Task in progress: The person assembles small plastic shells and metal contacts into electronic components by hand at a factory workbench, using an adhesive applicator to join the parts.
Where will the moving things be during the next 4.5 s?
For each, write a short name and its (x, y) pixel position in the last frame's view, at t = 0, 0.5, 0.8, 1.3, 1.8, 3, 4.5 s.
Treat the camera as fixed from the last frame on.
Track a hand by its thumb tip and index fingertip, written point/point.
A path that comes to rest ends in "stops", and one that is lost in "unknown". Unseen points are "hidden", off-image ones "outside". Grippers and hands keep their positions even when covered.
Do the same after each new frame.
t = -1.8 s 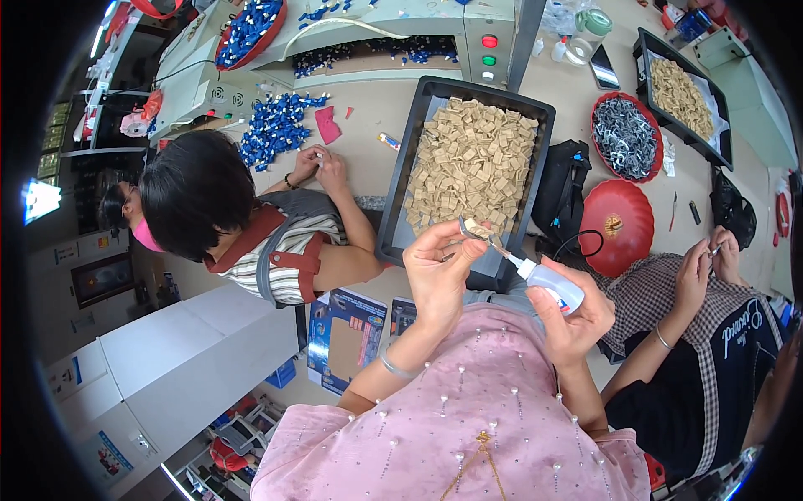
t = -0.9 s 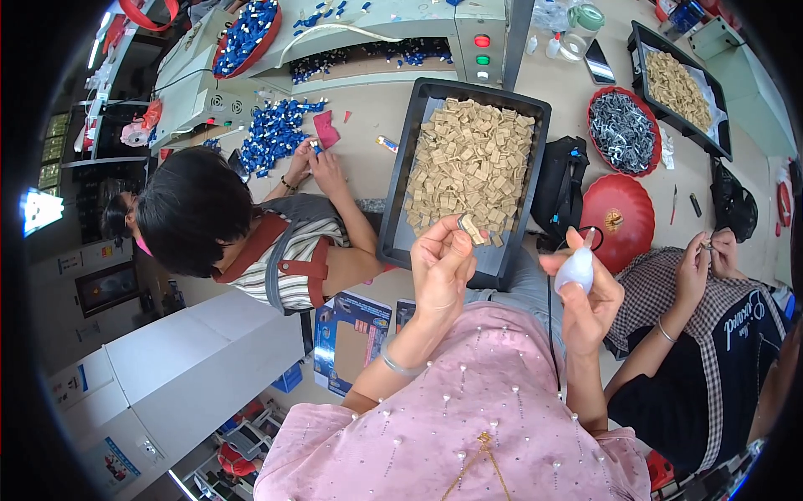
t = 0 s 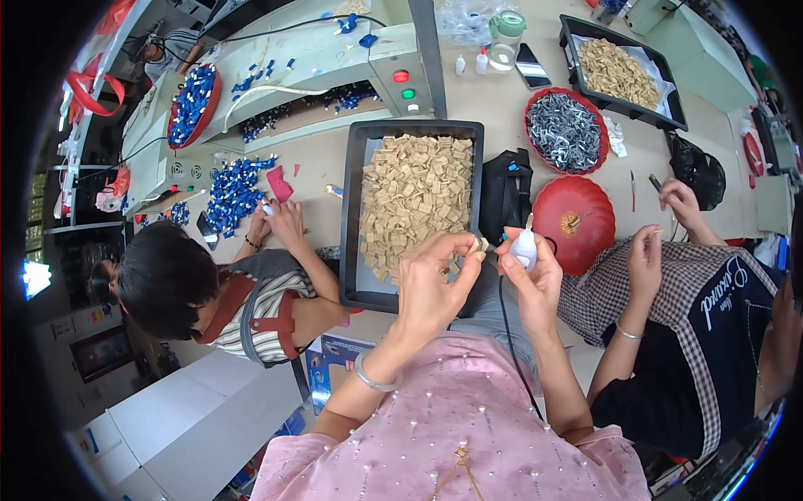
white glue bottle: (523, 248) (530, 207) (520, 186) (508, 186) (505, 187) (506, 201) (506, 217)
beige shell with grey clip: (478, 245) (486, 213) (485, 201) (480, 201) (479, 200) (465, 209) (428, 200)
left hand: (471, 254)/(469, 244) (483, 226)/(483, 210) (487, 210)/(487, 194) (477, 218)/(476, 200) (475, 217)/(475, 200) (461, 222)/(457, 205) (422, 214)/(422, 197)
right hand: (506, 258)/(510, 232) (509, 223)/(517, 191) (501, 206)/(506, 169) (493, 206)/(495, 171) (490, 206)/(491, 171) (484, 217)/(493, 179) (498, 234)/(508, 192)

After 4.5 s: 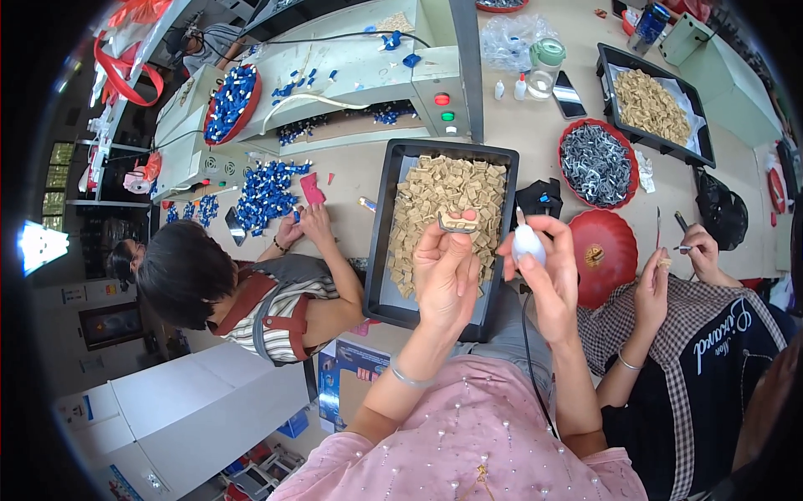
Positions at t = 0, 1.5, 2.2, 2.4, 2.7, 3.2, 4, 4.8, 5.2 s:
white glue bottle: (527, 244) (531, 278) (564, 252) (564, 242) (599, 212) (642, 224) (631, 219) stops
beige shell with grey clip: (458, 223) (442, 240) (469, 260) (459, 266) (460, 270) (485, 245) (467, 239) (441, 277) (419, 291)
left hand: (451, 235)/(453, 219) (436, 250)/(432, 237) (460, 265)/(466, 253) (452, 272)/(458, 257) (457, 274)/(458, 261) (485, 252)/(482, 240) (470, 244)/(468, 236) (437, 284)/(440, 274) (411, 300)/(417, 288)
right hand: (518, 259)/(531, 221) (510, 286)/(523, 256) (565, 263)/(558, 228) (556, 252)/(563, 224) (590, 216)/(599, 205) (638, 219)/(650, 227) (514, 235)/(533, 198) (463, 282)/(459, 266) (430, 302)/(432, 284)

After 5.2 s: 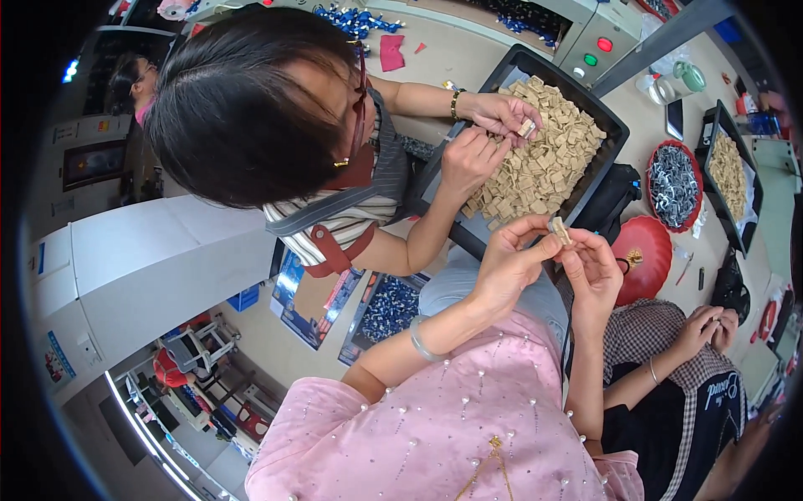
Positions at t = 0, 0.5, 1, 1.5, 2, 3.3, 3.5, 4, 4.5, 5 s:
beige shell with grey clip: (560, 232) (508, 262) (511, 254) (517, 232) (518, 235) (522, 240) (524, 240) (526, 236) stops
left hand: (555, 239)/(556, 227) (506, 272)/(508, 255) (505, 264)/(510, 247) (509, 240)/(515, 229) (510, 241)/(516, 234) (507, 236)/(522, 236) (509, 234)/(523, 236) (512, 227)/(527, 234) (518, 230)/(533, 235) (516, 231)/(534, 238)
right hand: (569, 250)/(573, 230) (533, 193)/(536, 151) (538, 180)/(534, 142) (537, 231)/(530, 221) (522, 250)/(529, 237) (525, 245)/(529, 244) (527, 243)/(532, 245) (530, 241)/(533, 240) (536, 241)/(538, 243) (536, 245)/(537, 244)

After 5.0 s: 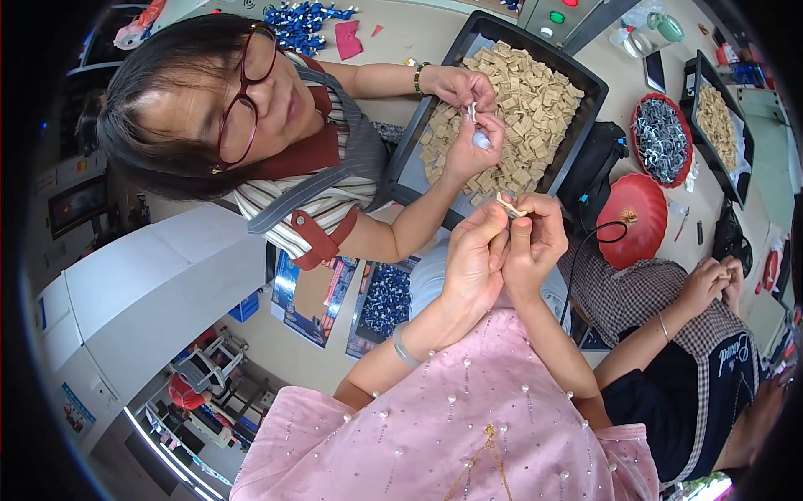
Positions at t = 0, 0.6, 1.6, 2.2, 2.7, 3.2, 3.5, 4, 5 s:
beige shell with grey clip: (511, 207) (516, 210) (519, 209) (518, 210) (523, 209) (535, 209) (532, 207) (520, 200) (519, 214)
right hand: (516, 211)/(518, 210) (521, 214)/(524, 213) (523, 211)/(529, 212) (522, 212)/(527, 213) (528, 215)/(532, 213) (545, 216)/(543, 213) (544, 216)/(541, 210) (532, 211)/(530, 192) (533, 220)/(525, 201)

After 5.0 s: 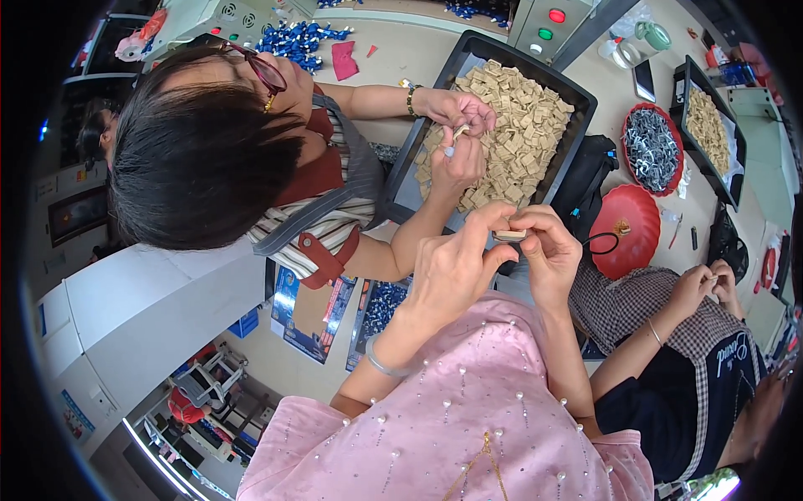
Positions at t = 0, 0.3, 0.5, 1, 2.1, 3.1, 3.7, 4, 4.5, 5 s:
beige shell with grey clip: (509, 234) (511, 232) (514, 231) (512, 237) (516, 249) (506, 278) (513, 268) (510, 274) stops
left hand: (511, 248)/(502, 205) (513, 251)/(499, 207) (509, 245)/(498, 203) (500, 237)/(502, 223) (514, 266)/(503, 217) (519, 281)/(527, 253) (526, 272)/(535, 242) (520, 279)/(531, 248) (520, 280)/(528, 248) (515, 288)/(526, 260)
right hand: (523, 240)/(515, 221) (526, 240)/(519, 225) (529, 241)/(520, 225) (526, 244)/(519, 229) (515, 252)/(520, 240) (529, 280)/(525, 274) (534, 271)/(532, 263) (531, 280)/(527, 271) (528, 277)/(526, 271) (524, 284)/(523, 280)

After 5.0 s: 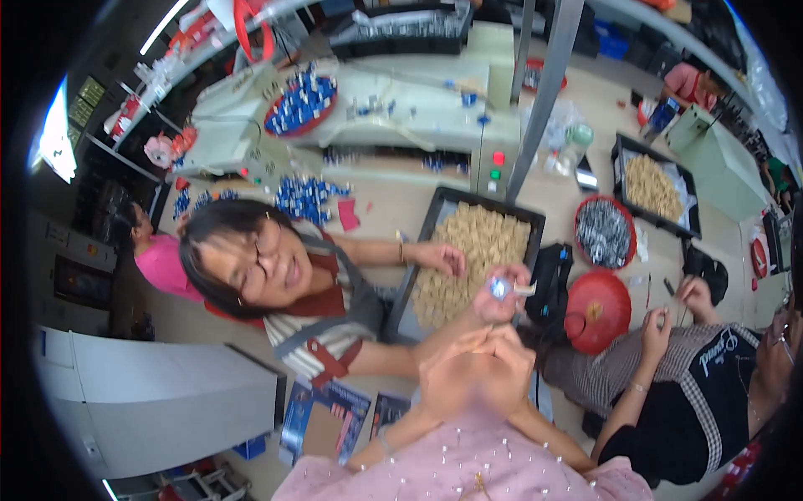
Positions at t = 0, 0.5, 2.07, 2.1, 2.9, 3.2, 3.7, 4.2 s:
beige shell with grey clip: (471, 355) (471, 359) (470, 347) (470, 347) (468, 347) (467, 347) (463, 344) (458, 330)
left hand: (478, 359)/(480, 337) (485, 365)/(479, 339) (459, 348)/(461, 338) (459, 348)/(461, 338) (461, 350)/(459, 333) (459, 348)/(457, 325) (458, 343)/(456, 322) (449, 327)/(453, 309)
right hand: (485, 357)/(481, 352) (480, 358)/(481, 356) (477, 349)/(492, 321) (477, 349)/(492, 321) (472, 352)/(489, 325) (459, 360)/(477, 332) (462, 353)/(470, 336) (456, 337)/(463, 323)

